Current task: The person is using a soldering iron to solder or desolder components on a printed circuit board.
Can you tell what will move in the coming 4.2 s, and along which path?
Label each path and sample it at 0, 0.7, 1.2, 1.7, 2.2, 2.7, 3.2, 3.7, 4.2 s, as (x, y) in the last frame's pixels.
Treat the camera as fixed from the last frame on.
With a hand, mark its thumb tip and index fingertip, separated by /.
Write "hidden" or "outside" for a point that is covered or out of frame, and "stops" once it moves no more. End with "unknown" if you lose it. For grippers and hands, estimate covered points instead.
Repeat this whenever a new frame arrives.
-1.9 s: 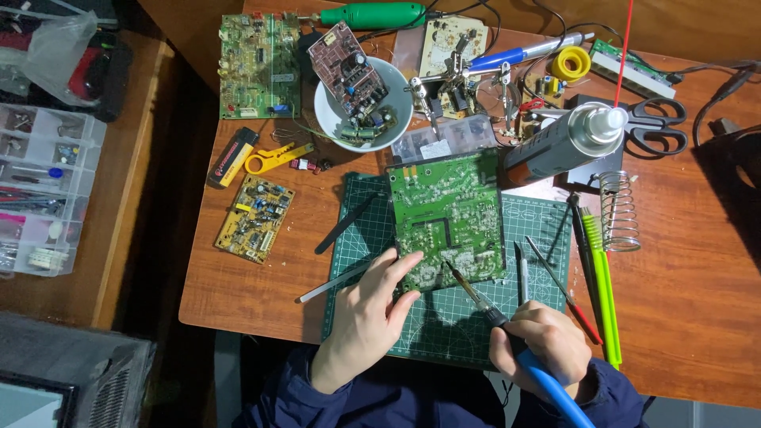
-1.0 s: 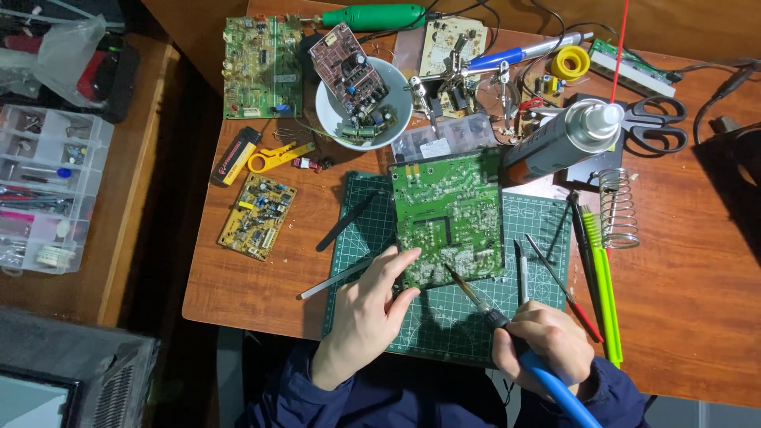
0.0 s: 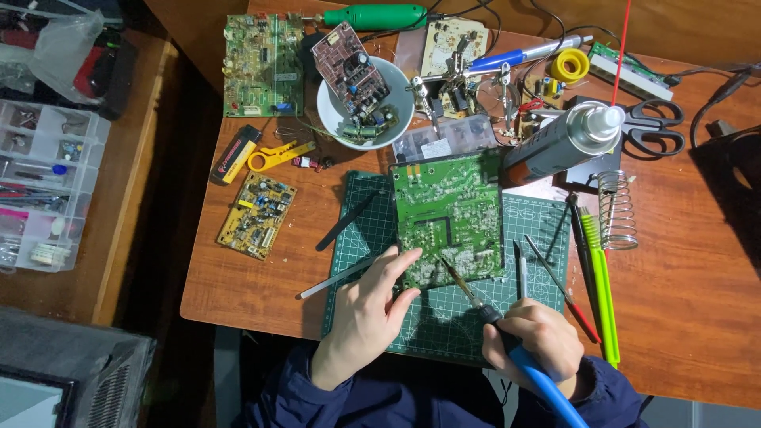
blue-handled soldering iron: (515, 347) (539, 338) (536, 339) (526, 342) stops
right hand: (485, 323)/(499, 326) (511, 307)/(517, 315) (510, 311)/(519, 320) (498, 317)/(506, 322) (498, 317)/(506, 322) (496, 318)/(505, 323) (492, 319)/(502, 325) (495, 322)/(506, 326) (500, 321)/(507, 328)

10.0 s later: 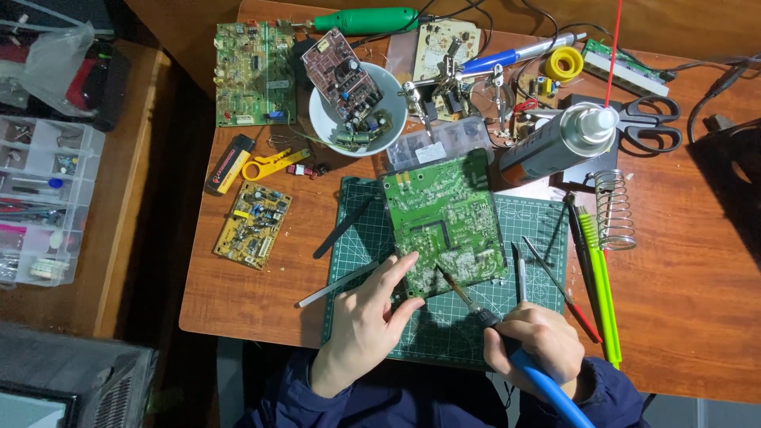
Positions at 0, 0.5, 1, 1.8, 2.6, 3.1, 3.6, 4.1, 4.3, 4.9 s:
right hand: (486, 326)/(497, 332) (487, 328)/(499, 332) (497, 327)/(509, 336) (491, 324)/(501, 332) (496, 326)/(506, 336) (494, 327)/(505, 334) (493, 326)/(505, 332) (496, 327)/(507, 335) (495, 327)/(508, 336) (500, 330)/(511, 339)

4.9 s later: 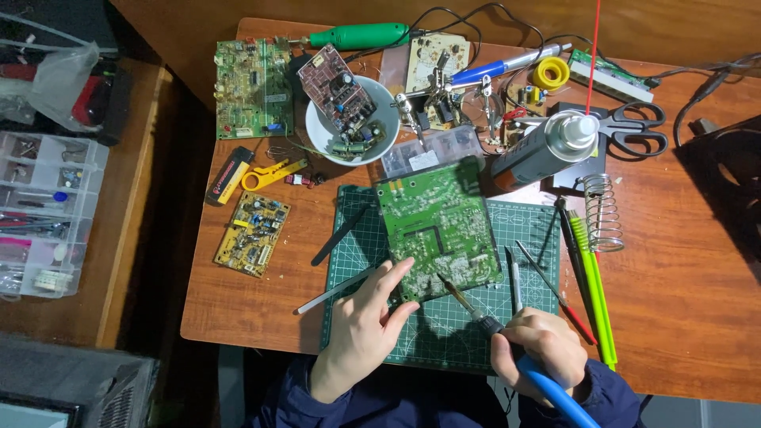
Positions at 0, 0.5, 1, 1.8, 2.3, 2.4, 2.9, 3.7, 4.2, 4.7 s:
blue-handled soldering iron: (521, 357) (533, 365) (577, 370) (575, 359) (591, 363) (591, 356) (578, 361) (550, 365) (541, 364) (539, 362)
large green circuit board: (438, 231) (438, 236) (441, 247) (450, 253) (444, 243) (443, 240) (438, 244) (434, 241) stops
left hand: (415, 304)/(409, 263) (414, 308)/(408, 265) (409, 320)/(393, 261) (427, 323)/(402, 258) (434, 310)/(405, 238) (429, 309)/(406, 235) (426, 310)/(404, 246) (420, 310)/(405, 256) (417, 307)/(404, 258) (416, 307)/(408, 262)
right hand: (493, 332)/(504, 340) (506, 338)/(515, 347) (535, 338)/(550, 347) (539, 348)/(549, 336) (544, 334)/(570, 341) (543, 321)/(564, 332) (550, 335)/(559, 348) (520, 341)/(529, 344) (512, 339)/(524, 348) (511, 341)/(521, 344)

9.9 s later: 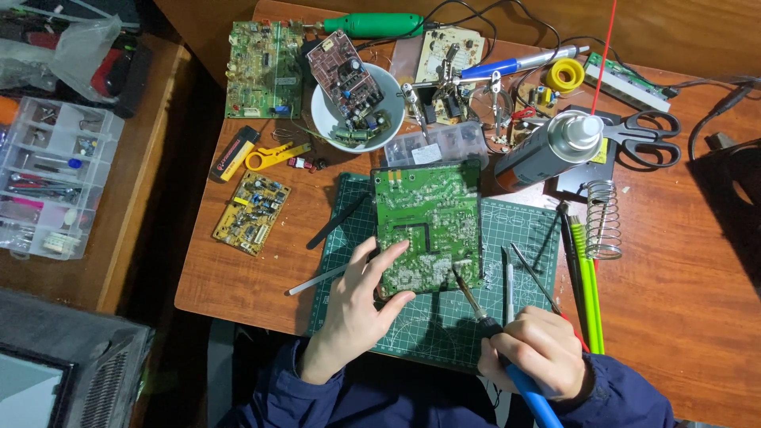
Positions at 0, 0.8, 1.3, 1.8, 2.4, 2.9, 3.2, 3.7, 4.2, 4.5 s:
blue-handled soldering iron: (509, 358) (507, 359) (512, 357) (512, 357) (513, 358) (519, 355) (524, 356) (529, 357) (526, 356) (522, 357)
right hand: (484, 336)/(493, 342) (486, 334)/(494, 345) (487, 334)/(497, 341) (487, 335)/(497, 342) (486, 334)/(496, 341) (493, 331)/(504, 336) (496, 333)/(507, 334) (501, 332)/(510, 336) (496, 331)/(508, 338) (495, 330)/(505, 339)

